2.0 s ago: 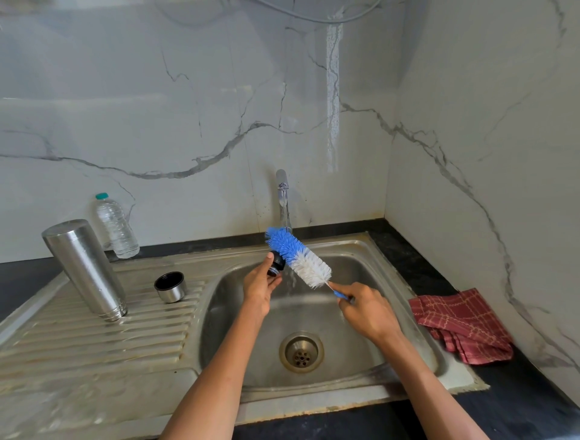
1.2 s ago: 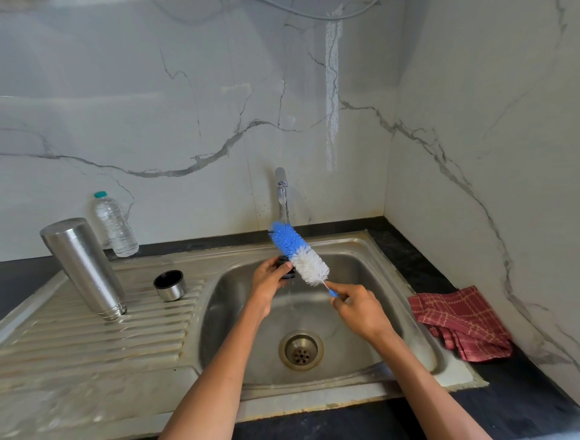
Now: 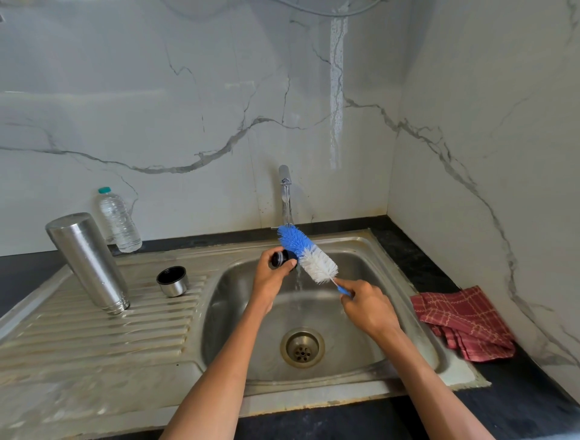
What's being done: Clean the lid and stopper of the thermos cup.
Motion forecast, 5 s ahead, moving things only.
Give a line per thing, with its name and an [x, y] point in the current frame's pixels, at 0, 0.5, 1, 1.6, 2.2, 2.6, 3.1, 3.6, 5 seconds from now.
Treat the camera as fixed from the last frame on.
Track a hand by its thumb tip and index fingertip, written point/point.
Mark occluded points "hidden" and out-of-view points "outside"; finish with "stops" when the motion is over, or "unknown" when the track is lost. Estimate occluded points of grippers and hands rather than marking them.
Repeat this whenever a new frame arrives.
black thermos stopper: [283, 259] [287, 261] [289, 256] [232, 270] [217, 278] [162, 301] [150, 323] stops
steel thermos cup lid: [172, 281] [172, 281] [172, 281] [172, 281] [172, 281] [172, 281] [172, 281] [172, 281] [260, 261]
blue and white bottle brush: [317, 264] [318, 266] [318, 266] [293, 280] [277, 288] [250, 284] [237, 290] [245, 295] [328, 277]
left hand: [293, 263]/[282, 253] [299, 269]/[292, 254] [299, 262]/[284, 251] [244, 273]/[233, 260] [228, 281]/[220, 268] [172, 306]/[162, 281] [157, 331]/[148, 302] [162, 293]/[149, 281] [260, 256]/[261, 263]
right hand: [345, 295]/[334, 277] [347, 294]/[337, 276] [345, 295]/[336, 278] [325, 305]/[312, 301] [312, 310]/[300, 308] [285, 305]/[275, 302] [271, 319]/[259, 312] [276, 320]/[267, 315] [360, 300]/[352, 301]

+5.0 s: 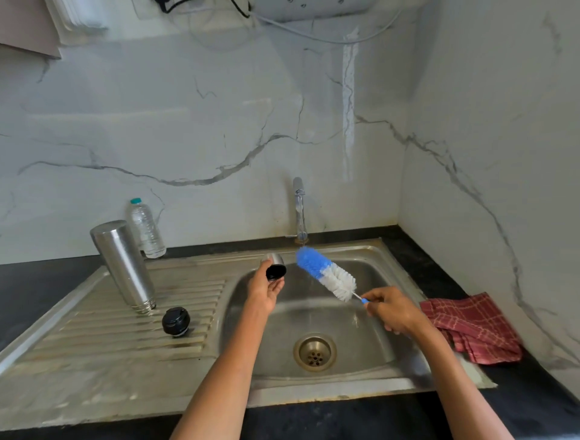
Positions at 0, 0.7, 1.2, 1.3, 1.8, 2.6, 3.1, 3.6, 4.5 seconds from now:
steel thermos cup lid: [275, 267] [294, 262] [290, 267] [290, 267] [291, 264] [299, 263] [299, 263] [296, 270] [289, 270]
blue and white bottle brush: [339, 281] [316, 262] [311, 262] [308, 259] [314, 257] [326, 259] [324, 257] [325, 268] [314, 271]
left hand: [275, 261]/[276, 268] [298, 256]/[302, 262] [289, 256]/[292, 261] [290, 257]/[292, 260] [302, 261]/[292, 255] [314, 270]/[293, 254] [315, 270]/[296, 256] [299, 259]/[296, 265] [290, 258]/[296, 262]
right hand: [370, 304]/[362, 305] [339, 295]/[329, 281] [342, 288]/[329, 275] [339, 284]/[326, 271] [342, 284]/[330, 275] [357, 277]/[349, 269] [351, 272]/[347, 265] [355, 295]/[341, 283] [349, 294]/[331, 279]

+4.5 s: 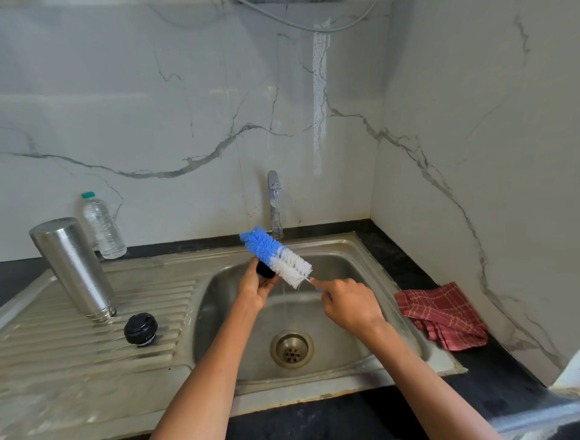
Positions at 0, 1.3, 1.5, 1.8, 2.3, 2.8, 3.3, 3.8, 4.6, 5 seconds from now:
steel thermos cup lid: [266, 268] [277, 252] [266, 255] [273, 256] [280, 260] [276, 268] [283, 272] [266, 263] [275, 260] [283, 263]
blue and white bottle brush: [292, 268] [299, 271] [294, 276] [300, 270] [312, 271] [322, 275] [313, 272] [312, 274] [311, 276] [314, 270]
left hand: [266, 254]/[272, 259] [265, 252]/[272, 255] [257, 253]/[264, 256] [263, 254]/[268, 256] [278, 267]/[272, 244] [280, 281]/[280, 246] [284, 284]/[285, 250] [273, 259]/[264, 256] [268, 253]/[270, 261] [280, 255]/[282, 264]
right hand: [328, 290]/[309, 275] [315, 293]/[303, 290] [313, 298]/[303, 292] [320, 294]/[311, 283] [335, 295]/[327, 282] [350, 294]/[336, 282] [337, 286]/[326, 277] [340, 296]/[328, 284] [333, 300]/[324, 289] [335, 297]/[327, 283]

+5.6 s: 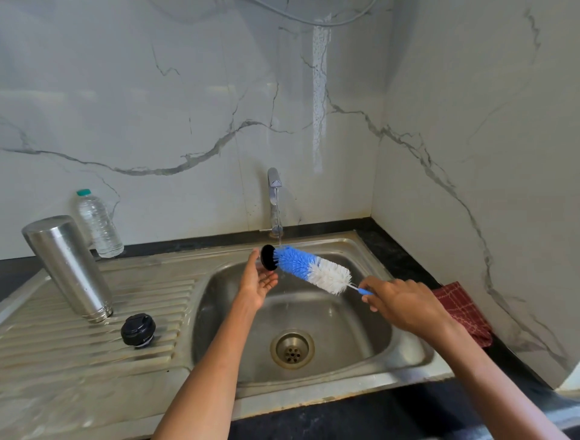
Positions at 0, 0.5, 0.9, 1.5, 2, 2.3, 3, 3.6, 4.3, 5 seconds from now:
steel thermos cup lid: [267, 258] [278, 264] [278, 262] [270, 262] [276, 269] [275, 269] [268, 266] [269, 268] stops
blue and white bottle brush: [330, 276] [335, 271] [327, 264] [320, 258] [326, 256] [323, 260] [317, 259] [317, 258] [318, 265] [323, 265]
left hand: [264, 251]/[271, 266] [275, 255]/[281, 270] [280, 253]/[284, 265] [270, 255]/[275, 264] [277, 260]/[282, 267] [276, 261]/[281, 268] [270, 258]/[275, 265] [270, 258]/[274, 265] [272, 258]/[275, 266] [273, 259]/[279, 264]
right hand: [364, 291]/[362, 286] [372, 280]/[369, 273] [365, 261]/[368, 274] [350, 256]/[361, 261] [356, 248]/[363, 246] [352, 260]/[359, 261] [349, 257]/[355, 254] [350, 255]/[359, 252] [348, 261]/[355, 273] [357, 273]/[360, 268]

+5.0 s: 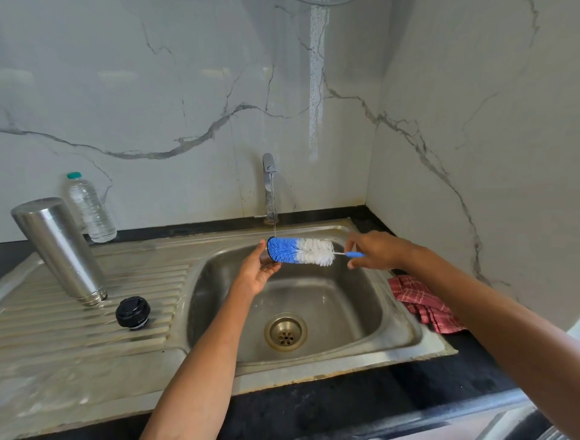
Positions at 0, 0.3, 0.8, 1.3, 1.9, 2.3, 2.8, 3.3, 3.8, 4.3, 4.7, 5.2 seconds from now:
steel thermos cup lid: [267, 251] [266, 251] [243, 237] [262, 251] [230, 238] [173, 257] [158, 275] [160, 284] [156, 281] stops
blue and white bottle brush: [316, 251] [316, 251] [319, 258] [336, 268] [311, 283] [260, 257] [227, 274] [231, 280] [220, 266] [180, 233] [167, 223] [174, 220]
left hand: [268, 245]/[273, 250] [266, 246]/[271, 251] [253, 233]/[238, 232] [272, 254]/[255, 235] [242, 243]/[223, 226] [184, 262]/[171, 247] [162, 282]/[151, 268] [163, 290]/[155, 271] [148, 245]/[140, 239] [132, 246]/[129, 239] [143, 250]/[134, 241] [153, 253]/[139, 242]
right hand: [350, 259]/[353, 254] [345, 248]/[352, 259] [349, 263]/[350, 282] [362, 274]/[372, 286] [344, 289]/[349, 303] [291, 276]/[287, 285] [265, 290]/[258, 291] [268, 296]/[262, 298] [253, 285]/[256, 304] [213, 243]/[212, 238] [204, 225]/[203, 221] [211, 222]/[210, 214]

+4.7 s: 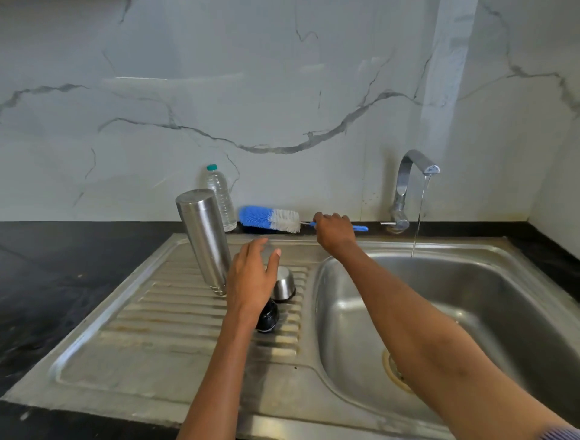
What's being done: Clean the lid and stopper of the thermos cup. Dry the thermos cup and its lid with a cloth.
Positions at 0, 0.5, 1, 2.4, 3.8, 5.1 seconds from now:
chrome tap handle: [391, 223] [391, 223] [391, 223] [401, 214] [409, 230] [409, 230]
left hand: [276, 250]/[265, 239] [284, 254]/[269, 239] [301, 258]/[288, 241] [363, 266]/[346, 235] [366, 313]/[360, 282] [555, 351]/[553, 331]
right hand: [323, 227]/[321, 222] [327, 223]/[325, 214] [326, 266]/[327, 268] [392, 215]/[395, 217] [398, 311]/[383, 284] outside

